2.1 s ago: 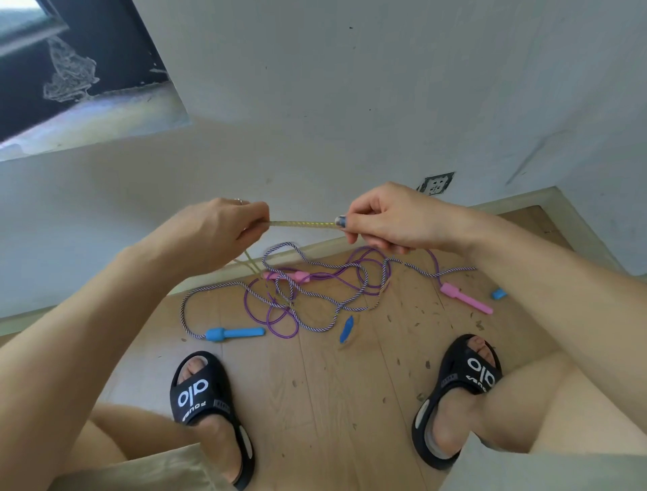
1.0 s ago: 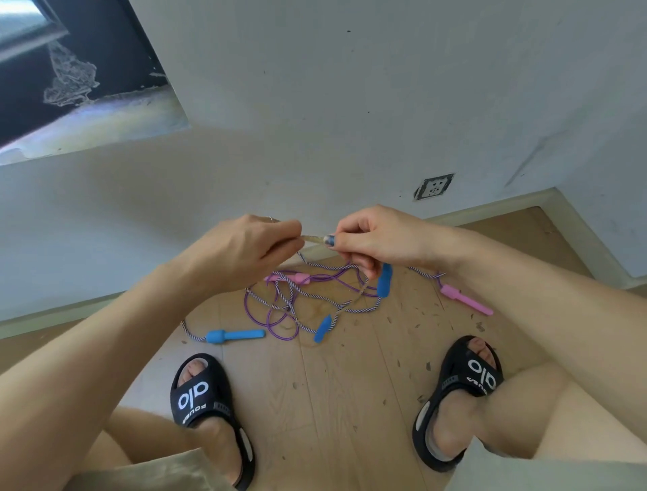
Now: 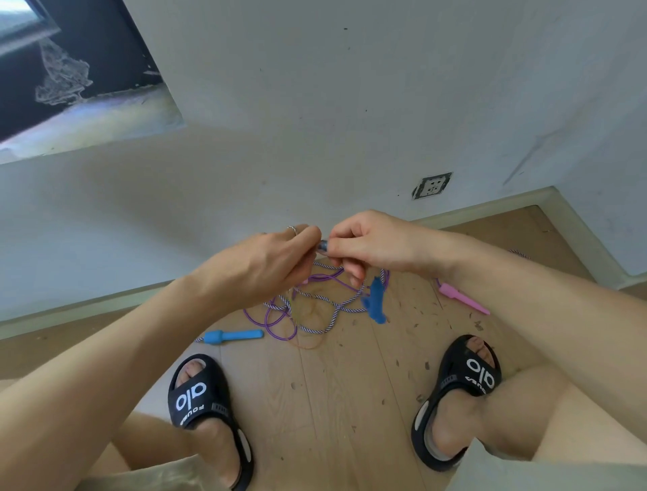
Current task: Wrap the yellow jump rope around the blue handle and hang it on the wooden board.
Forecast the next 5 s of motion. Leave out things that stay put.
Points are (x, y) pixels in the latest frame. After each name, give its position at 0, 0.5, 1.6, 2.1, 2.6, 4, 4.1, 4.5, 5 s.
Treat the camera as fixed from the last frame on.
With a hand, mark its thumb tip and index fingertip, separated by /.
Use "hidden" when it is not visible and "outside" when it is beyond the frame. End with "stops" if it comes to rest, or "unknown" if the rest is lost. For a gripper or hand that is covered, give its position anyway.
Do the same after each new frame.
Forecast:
yellow jump rope with blue handles: (364, 292) (373, 275) (313, 267) (301, 262) (308, 249) (310, 267) (313, 267) (313, 291) (302, 267)
left hand: (312, 252)/(299, 254) (255, 218)/(248, 226) (305, 277)/(324, 261) (306, 272)/(287, 262) (314, 259)/(297, 245) (332, 285)/(283, 274) (320, 286)/(286, 272) (339, 297)/(292, 291) (307, 274)/(283, 277)
right hand: (322, 244)/(337, 264) (339, 240)/(349, 258) (331, 221)/(327, 229) (313, 238)/(327, 265) (320, 220)/(321, 244) (316, 285)/(349, 299) (309, 286)/(344, 301) (324, 285)/(354, 293) (358, 281)/(342, 220)

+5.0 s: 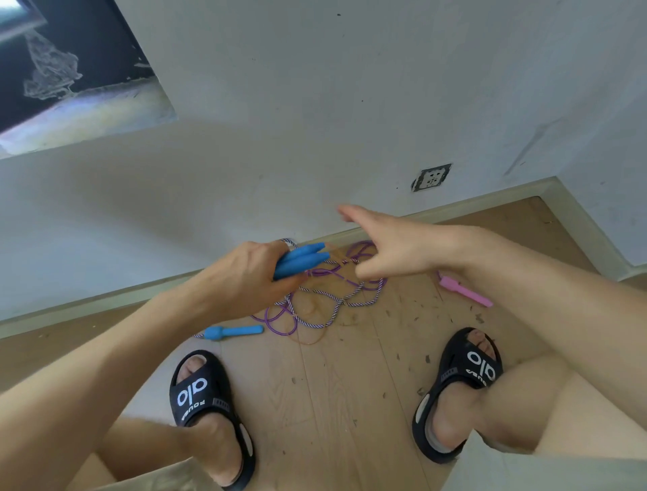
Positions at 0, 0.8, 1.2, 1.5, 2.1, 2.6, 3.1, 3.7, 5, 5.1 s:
yellow jump rope with blue handles: (298, 261) (292, 244) (310, 272) (323, 301) (276, 212) (300, 241) (333, 276) (313, 252) (301, 234) (287, 233)
left hand: (304, 268)/(280, 271) (295, 254)/(280, 264) (335, 295)/(286, 273) (339, 307)/(306, 295) (292, 205)/(264, 243) (309, 246)/(288, 240) (339, 288)/(319, 258) (297, 263)/(291, 263) (287, 248)/(275, 227) (272, 244)/(260, 229)
right hand: (356, 274)/(339, 213) (312, 268)/(314, 269) (322, 285)/(347, 291) (314, 270)/(338, 284) (309, 242)/(320, 278) (315, 206)/(347, 236) (304, 226)/(337, 244) (315, 256)/(320, 279) (304, 248)/(312, 286) (302, 259)/(313, 298)

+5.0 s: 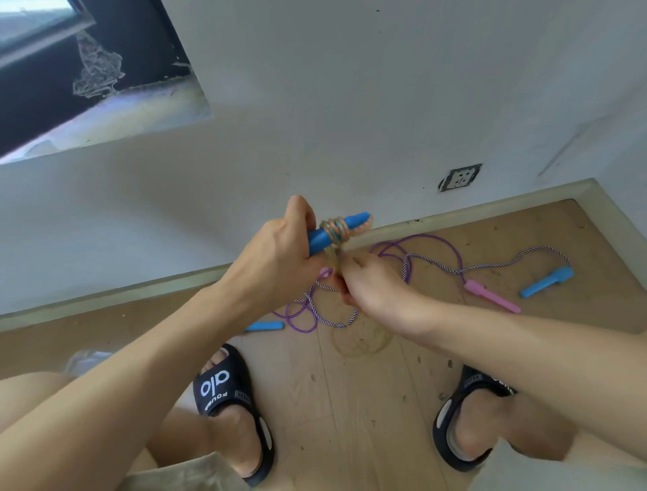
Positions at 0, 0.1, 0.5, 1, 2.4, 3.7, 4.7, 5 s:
yellow jump rope with blue handles: (332, 233) (317, 231) (359, 286) (324, 230) (340, 286) (324, 244) (312, 239) (311, 246)
left hand: (317, 246)/(306, 225) (301, 241)/(291, 227) (326, 286)/(326, 263) (328, 254)/(309, 230) (325, 290)/(327, 279) (332, 271)/(339, 257) (323, 267)/(326, 253) (318, 276)/(319, 263)
right hand: (334, 246)/(342, 285) (332, 258)/(342, 297) (322, 232)/(372, 246) (334, 251)/(349, 295) (321, 252)/(373, 264) (344, 227)/(376, 259) (344, 221)/(374, 256) (333, 251)/(373, 273)

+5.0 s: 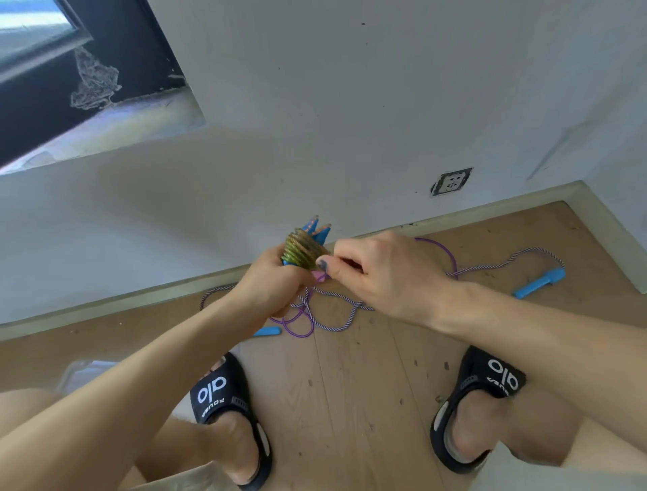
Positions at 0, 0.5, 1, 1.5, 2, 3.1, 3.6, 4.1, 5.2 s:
yellow jump rope with blue handles: (302, 250) (336, 292) (330, 284) (322, 273) (330, 283) (327, 269) (324, 264) (329, 270) (325, 269)
left hand: (311, 279)/(311, 266) (320, 305)/(337, 287) (360, 289)/(338, 277) (322, 244)/(341, 265) (339, 250)/(334, 263) (329, 232)/(331, 246) (323, 228)/(327, 245) (333, 232)/(329, 252) (328, 231)/(326, 250)
right hand: (323, 254)/(362, 275) (322, 250)/(354, 277) (318, 240)/(336, 273) (326, 219)/(335, 263) (335, 211)/(346, 222) (347, 233)/(351, 236) (352, 240)/(352, 230) (351, 238)/(355, 236) (342, 250)/(349, 248)

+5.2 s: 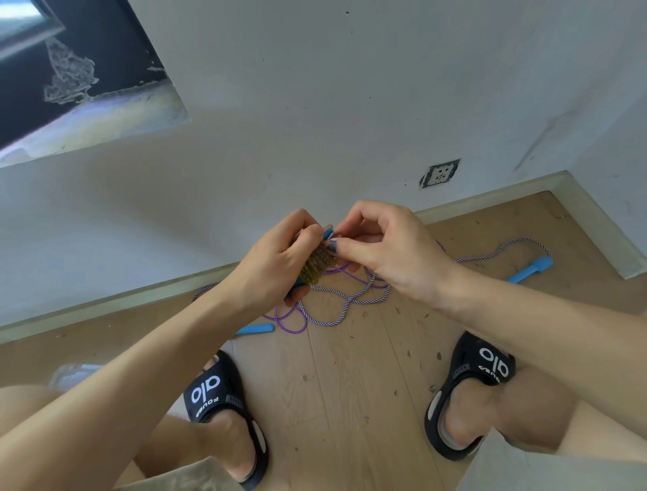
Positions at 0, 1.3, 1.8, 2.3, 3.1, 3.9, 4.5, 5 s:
yellow jump rope with blue handles: (315, 263) (326, 252) (327, 250) (325, 244) (319, 249) (315, 236) (317, 232) (317, 231)
left hand: (317, 224)/(316, 244) (323, 215)/(325, 234) (325, 223)/(324, 236) (316, 215)/(326, 224) (315, 214)/(321, 228) (319, 203)/(321, 223) (327, 227)/(317, 233) (326, 225)/(304, 231)
right hand: (331, 243)/(339, 240) (338, 228)/(349, 221) (340, 240)/(350, 222) (334, 235)/(341, 225) (334, 229)/(336, 235) (324, 204)/(326, 216) (340, 208)/(349, 219) (340, 206)/(343, 215)

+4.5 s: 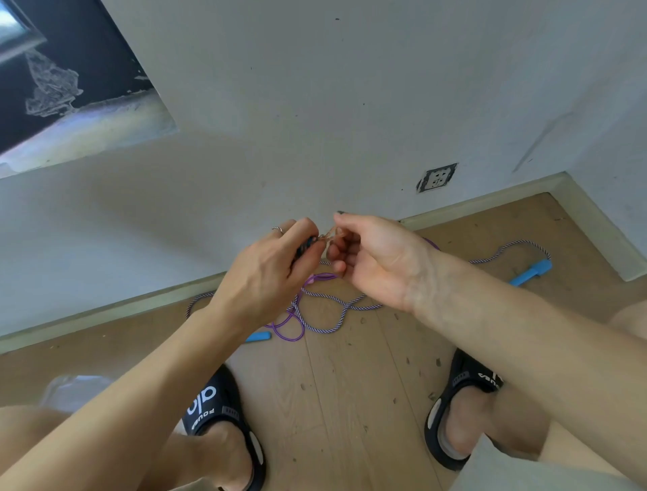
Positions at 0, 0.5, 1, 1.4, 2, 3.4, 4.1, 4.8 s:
yellow jump rope with blue handles: (309, 246) (310, 244) (306, 257) (305, 248) (333, 268) hidden hidden hidden
left hand: (319, 241)/(309, 246) (319, 238)/(296, 244) (321, 255)/(303, 264) (322, 240)/(319, 250) (332, 228)/(345, 232) unknown
right hand: (333, 220)/(342, 232) (333, 218)/(336, 228) (331, 216)/(350, 226) (331, 209)/(331, 229) (333, 196)/(344, 214) unknown

